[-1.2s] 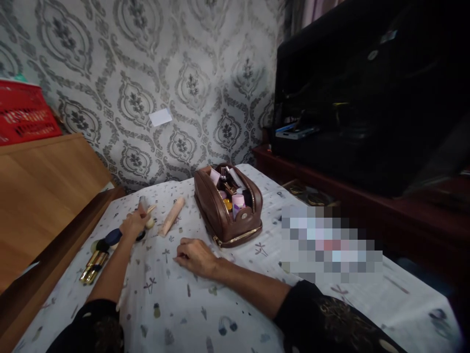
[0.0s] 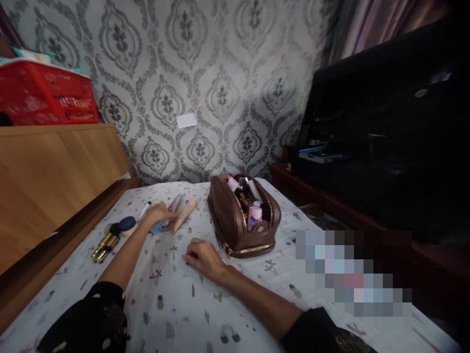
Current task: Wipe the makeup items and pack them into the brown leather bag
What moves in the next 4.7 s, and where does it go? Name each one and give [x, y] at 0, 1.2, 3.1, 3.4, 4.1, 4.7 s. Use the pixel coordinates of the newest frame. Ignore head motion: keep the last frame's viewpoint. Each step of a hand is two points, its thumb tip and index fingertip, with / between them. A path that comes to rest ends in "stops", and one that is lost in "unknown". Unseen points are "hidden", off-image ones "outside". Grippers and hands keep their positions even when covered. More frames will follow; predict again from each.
blue cloth: [157, 227] hidden [97, 257] [97, 256] [171, 254] [174, 251]
shiny gold cosmetic tube: [100, 247] [100, 247] [109, 248] [105, 250] [182, 239] [183, 246]
left hand: [178, 214]/[168, 212] [156, 222]/[155, 219] [115, 236]/[108, 236] [111, 235]/[105, 234] [184, 232]/[181, 234] [181, 229]/[183, 234]
right hand: [185, 257]/[189, 261] [185, 254]/[190, 261] [185, 254]/[189, 261] [185, 255]/[190, 262] [183, 252]/[182, 238] [186, 255]/[181, 240]

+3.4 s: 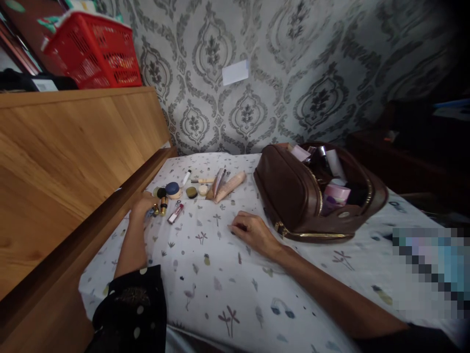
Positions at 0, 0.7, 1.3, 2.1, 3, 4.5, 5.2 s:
blue cloth: [150, 213] [216, 223] [219, 220] [218, 225] [227, 210] [225, 218] [230, 216]
shiny gold cosmetic tube: [156, 209] [227, 211] [229, 217] [236, 211] [238, 212] [238, 219] [262, 206]
left hand: [159, 197]/[154, 196] [229, 204]/[226, 206] [226, 201]/[227, 206] [228, 194]/[228, 208] [237, 210]/[240, 197] [239, 210]/[233, 207] [239, 201]/[236, 201]
right hand: [230, 226]/[235, 233] [229, 223]/[227, 210] [232, 226]/[225, 212] [234, 215]/[236, 209] [231, 217]/[234, 214] [228, 227]/[231, 204] [249, 205]/[252, 199]

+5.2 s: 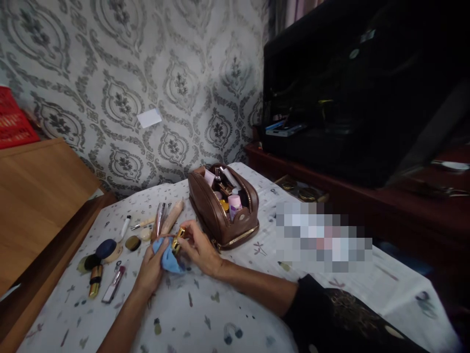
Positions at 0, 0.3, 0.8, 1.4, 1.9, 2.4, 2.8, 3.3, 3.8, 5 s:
blue cloth: [168, 257] [171, 244] [201, 213] [202, 219] [202, 219] [202, 219] [204, 218] [148, 246] [103, 270] [160, 257]
shiny gold cosmetic tube: [178, 241] [182, 229] [229, 165] [199, 173] hidden hidden hidden hidden hidden hidden
foundation bottle with black and gold cap: [95, 281] [95, 281] [95, 281] [95, 281] [95, 281] [95, 281] [95, 281] [95, 281] hidden [174, 249]
left hand: [170, 239]/[173, 237] [172, 223]/[175, 221] [189, 213]/[217, 198] [191, 216]/[210, 195] [192, 215]/[208, 197] [191, 216]/[209, 196] [193, 216]/[210, 196] [165, 252]/[177, 225] [100, 280]/[97, 263] [157, 236]/[164, 233]
right hand: [177, 240]/[180, 232] [183, 226]/[184, 224] [233, 157]/[237, 153] [202, 175]/[197, 175] [202, 179]/[197, 178] [203, 183]/[198, 178] [203, 173]/[202, 179] [202, 181]/[199, 179] [165, 260]/[157, 263] [171, 259]/[169, 259]

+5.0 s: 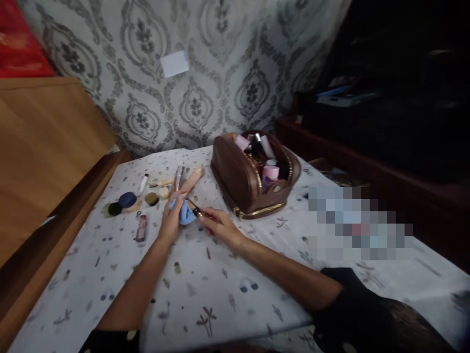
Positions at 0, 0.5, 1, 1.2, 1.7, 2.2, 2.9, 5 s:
blue cloth: [185, 213] [189, 216] [187, 215] [195, 214] [191, 212] [190, 212] [188, 213] [223, 174]
foundation bottle with black and gold cap: [194, 209] [197, 217] [196, 212] [203, 211] [202, 206] [203, 211] [202, 210] [252, 160]
left hand: [184, 193]/[188, 192] [197, 202]/[192, 203] [192, 198]/[190, 198] [203, 205]/[196, 200] [194, 199]/[194, 201] [193, 198]/[191, 204] [190, 196]/[192, 208] [233, 157]/[235, 149]
right hand: [197, 216]/[193, 217] [198, 226]/[198, 208] [202, 218]/[205, 217] [203, 212]/[206, 218] [205, 208]/[209, 214] [205, 204]/[208, 223] [205, 216]/[203, 204] [290, 154]/[282, 150]

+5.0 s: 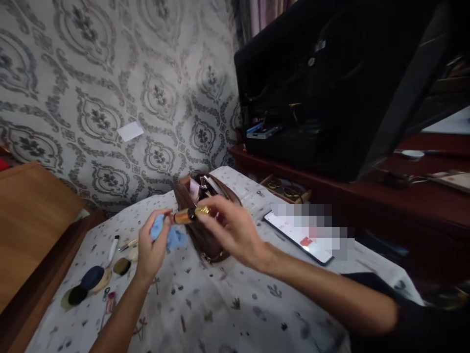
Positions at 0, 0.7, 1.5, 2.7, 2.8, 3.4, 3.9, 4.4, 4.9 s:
blue cloth: [169, 233] [183, 235] [184, 235] [175, 254] [176, 264] [151, 269] [149, 270] [148, 275] [147, 276]
foundation bottle with black and gold cap: [190, 214] [186, 174] hidden hidden hidden hidden hidden hidden hidden
left hand: [174, 215]/[177, 205] [176, 230]/[192, 210] [177, 232]/[193, 209] [175, 249]/[183, 230] [175, 260]/[183, 245] [146, 274]/[153, 257] [146, 277]/[153, 260] [150, 272]/[155, 260] [154, 269]/[155, 262]
right hand: [200, 215]/[197, 210] [188, 175]/[185, 174] unknown

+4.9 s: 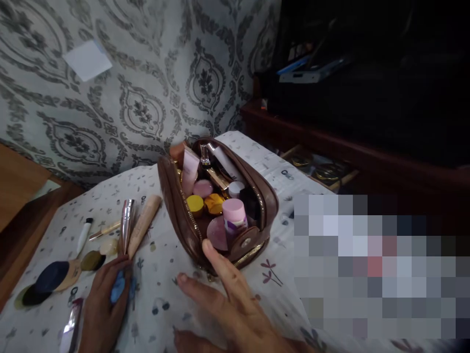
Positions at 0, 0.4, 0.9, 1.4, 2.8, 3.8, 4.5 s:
blue cloth: [119, 286] [119, 287] [122, 285] [123, 280] outside [95, 335] [78, 294]
metallic rose-gold tube: [127, 226] [127, 226] [127, 226] [123, 227] [160, 279] [157, 288] [161, 272]
left hand: [129, 275]/[132, 263] [130, 274]/[134, 263] [123, 283]/[131, 267] [121, 282]/[126, 267] [120, 334]/[133, 318] [87, 302]/[102, 292] [69, 280]/[76, 266]
right hand: [187, 329]/[179, 291] [190, 324]/[180, 292] [199, 330]/[179, 331] outside [133, 317]/[148, 288] [139, 329]/[143, 282] [162, 303]/[155, 291]

